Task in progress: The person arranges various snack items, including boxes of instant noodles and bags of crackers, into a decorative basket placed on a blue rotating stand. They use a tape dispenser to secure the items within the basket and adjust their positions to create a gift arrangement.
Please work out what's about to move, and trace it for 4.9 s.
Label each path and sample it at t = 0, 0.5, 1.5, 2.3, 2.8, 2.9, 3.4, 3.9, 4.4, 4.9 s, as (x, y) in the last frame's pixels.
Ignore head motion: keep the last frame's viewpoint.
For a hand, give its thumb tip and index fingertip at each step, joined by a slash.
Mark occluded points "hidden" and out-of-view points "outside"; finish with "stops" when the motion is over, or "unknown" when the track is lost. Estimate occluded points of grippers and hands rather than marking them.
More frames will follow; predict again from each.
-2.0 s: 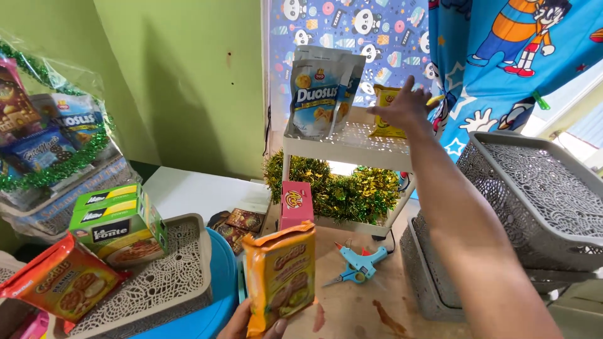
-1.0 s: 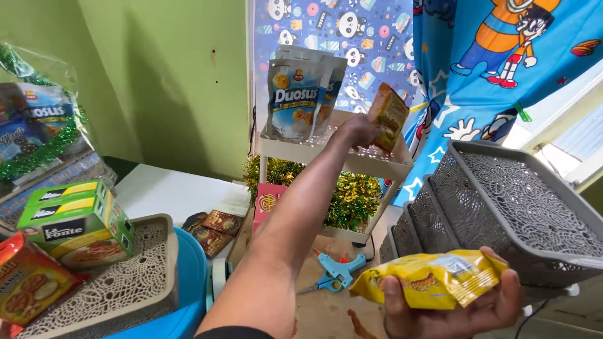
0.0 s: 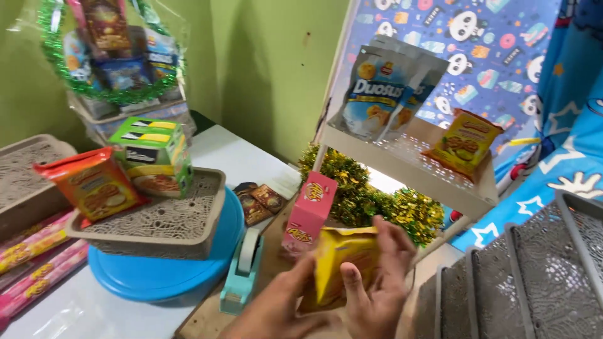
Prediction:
yellow Goodbis banana biscuit packet: (341, 266) (230, 276) (178, 243) (188, 191) (183, 189) (181, 190) (175, 197) (179, 198) (184, 195) (184, 195)
beige lace-pattern basket with lid: (155, 218) (155, 218) (155, 218) (146, 222) (138, 222) (137, 223) (136, 224) (135, 223) (143, 219) (143, 219)
left hand: (335, 317)/(339, 254) (219, 309)/(231, 268) (147, 250)/(176, 229) (168, 235)/(167, 214) (164, 235)/(166, 212) (162, 235)/(166, 212) (163, 236)/(162, 212) (162, 237)/(161, 214) (185, 299)/(187, 295) (239, 286)/(241, 289)
right hand: (350, 265)/(378, 220) (246, 305)/(261, 239) (182, 234)/(225, 176) (189, 192)/(210, 171) (185, 195)/(204, 172) (181, 197)/(202, 175) (174, 210)/(192, 187) (177, 220)/(207, 186) (231, 269)/(238, 258) (245, 295)/(248, 287)

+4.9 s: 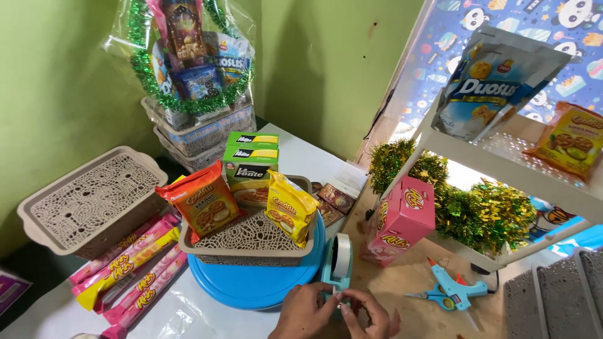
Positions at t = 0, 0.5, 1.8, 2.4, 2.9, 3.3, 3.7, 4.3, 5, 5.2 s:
yellow Goodbis banana biscuit packet: (290, 209) (290, 209) (290, 209) (290, 209) (290, 209) (290, 209) (290, 209) (290, 209) (242, 226) (223, 219)
red-orange Goodbis peanut biscuit packet: (203, 202) (203, 202) (203, 202) (203, 202) (203, 202) (203, 202) (203, 202) (203, 202) (227, 167) (246, 155)
pair of green La Fonte boxes: (252, 169) (252, 169) (252, 169) (252, 169) (252, 169) (252, 169) (252, 169) (252, 169) (274, 180) (274, 189)
strip of clear tape: hidden hidden (332, 313) (329, 315) (329, 314) (331, 336) outside (379, 259) (350, 259) (305, 260)
left hand: (340, 294)/(336, 295) (339, 286)/(335, 295) (334, 315)/(324, 335) (332, 318)/(321, 333) (331, 316)/(326, 329) outside outside (283, 275)/(275, 256) (214, 277)/(209, 243) (223, 272)/(204, 240)
right hand: (343, 301)/(342, 292) (336, 303)/(343, 288) (336, 310)/(341, 290) (336, 311)/(337, 295) (340, 318)/(337, 292) (354, 336)/(359, 295) outside/(334, 330) (393, 262)/(379, 241) (362, 266)/(355, 240) (317, 268)/(327, 237)

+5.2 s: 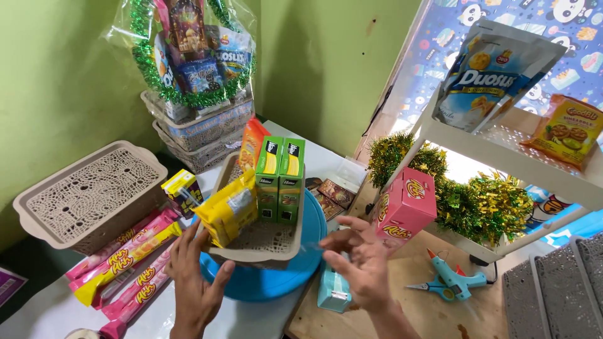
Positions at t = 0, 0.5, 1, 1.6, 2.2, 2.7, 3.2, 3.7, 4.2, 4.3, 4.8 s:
yellow Goodbis banana biscuit packet: (229, 209) (221, 201) (225, 199) (229, 205) (229, 203) (230, 204) (237, 205) (240, 206) (242, 210) (244, 209) (240, 212)
red-orange Goodbis peanut biscuit packet: (252, 144) (269, 135) (269, 135) (269, 135) (269, 135) (269, 135) (257, 138) (251, 146) stops
strip of clear tape: (314, 246) (260, 228) (252, 214) hidden hidden hidden hidden hidden hidden hidden hidden
left hand: (231, 261)/(210, 230) (233, 228)/(190, 170) (238, 215)/(230, 141) (233, 198)/(253, 153) (241, 200)/(252, 156) (243, 202)/(252, 158) (248, 213)/(247, 160) (255, 214)/(249, 180) (256, 222)/(253, 185) (257, 225)/(255, 186) (249, 240)/(233, 201)
right hand: (327, 254)/(335, 223) (273, 233)/(289, 224) (267, 231)/(278, 220) (265, 236)/(271, 221) (251, 253)/(254, 228) (250, 243)/(258, 201) (266, 242)/(268, 266) (273, 239)/(285, 202) (273, 242)/(285, 201) (272, 242)/(285, 202) (272, 254)/(278, 231)

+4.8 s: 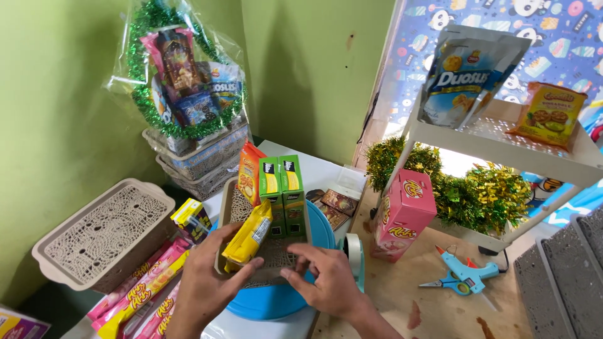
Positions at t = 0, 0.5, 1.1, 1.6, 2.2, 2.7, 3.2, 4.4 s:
yellow Goodbis banana biscuit packet: (248, 235) (266, 235) (293, 223) (300, 213) stops
red-orange Goodbis peanut biscuit packet: (250, 173) (234, 181) (212, 200) (211, 215) stops
pair of green La Fonte boxes: (282, 194) (281, 184) (264, 178) (258, 180) stops
beige lace-pattern basket with lid: (266, 240) (258, 238) (250, 241) (257, 243) stops
round blue rotating stand: (271, 277) (261, 272) stops
left hand: (259, 262)/(240, 226) (279, 288)/(243, 242) (276, 291)/(264, 270) (295, 295)/(287, 283) (265, 280)/(254, 265) (270, 271)/(263, 253) (272, 271)/(264, 253) (256, 272)/(255, 255)
right hand: (283, 272)/(286, 250) (310, 261)/(302, 249) (319, 236)/(317, 212) (317, 226)/(324, 209) (316, 221)/(324, 199) (300, 230)/(317, 209) (301, 226)/(316, 209) (300, 235)/(316, 216)

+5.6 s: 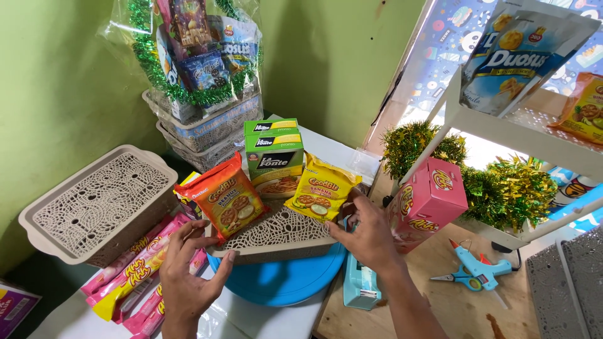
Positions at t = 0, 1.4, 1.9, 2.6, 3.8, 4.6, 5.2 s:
left hand: (231, 253)/(217, 242) (233, 232)/(218, 219) (238, 233)/(217, 214) (233, 227)/(216, 226) (224, 224)/(211, 223) (216, 229)/(200, 211) (213, 199)/(162, 148)
right hand: (328, 225)/(338, 196) (324, 218)/(342, 186) (326, 223)/(343, 184) (330, 222)/(343, 184) (334, 220)/(344, 187) (342, 212)/(349, 190) (340, 131)/(326, 144)

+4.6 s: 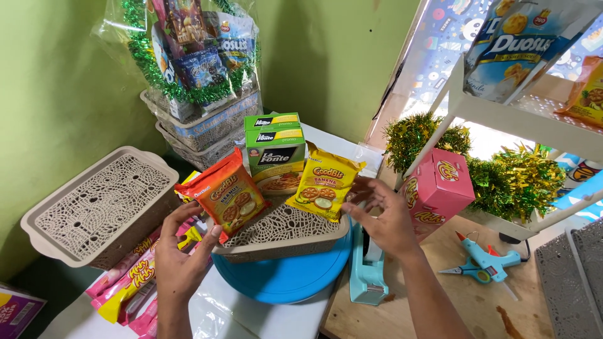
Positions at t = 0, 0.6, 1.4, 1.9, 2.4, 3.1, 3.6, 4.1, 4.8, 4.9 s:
red-orange Goodbis peanut biscuit packet: (224, 196) (233, 202) (233, 202) (233, 202) (233, 202) (233, 202) (233, 202) (236, 201) stops
left hand: (217, 229)/(200, 211) (212, 197)/(158, 147) (276, 165)/(242, 115) (289, 159)/(245, 117) (286, 158)/(247, 114) (281, 154)/(253, 133) (272, 154)/(230, 108) (235, 156)/(245, 127) (238, 160)/(244, 128) (239, 162)/(245, 130)
right hand: (345, 207)/(350, 185) (339, 123)/(326, 138) (271, 158)/(292, 108) (276, 155)/(288, 106) (277, 153)/(289, 106) (279, 148)/(290, 109) (297, 123)/(306, 107) (321, 150)/(308, 132) (313, 157)/(309, 142) (311, 157)/(309, 144)

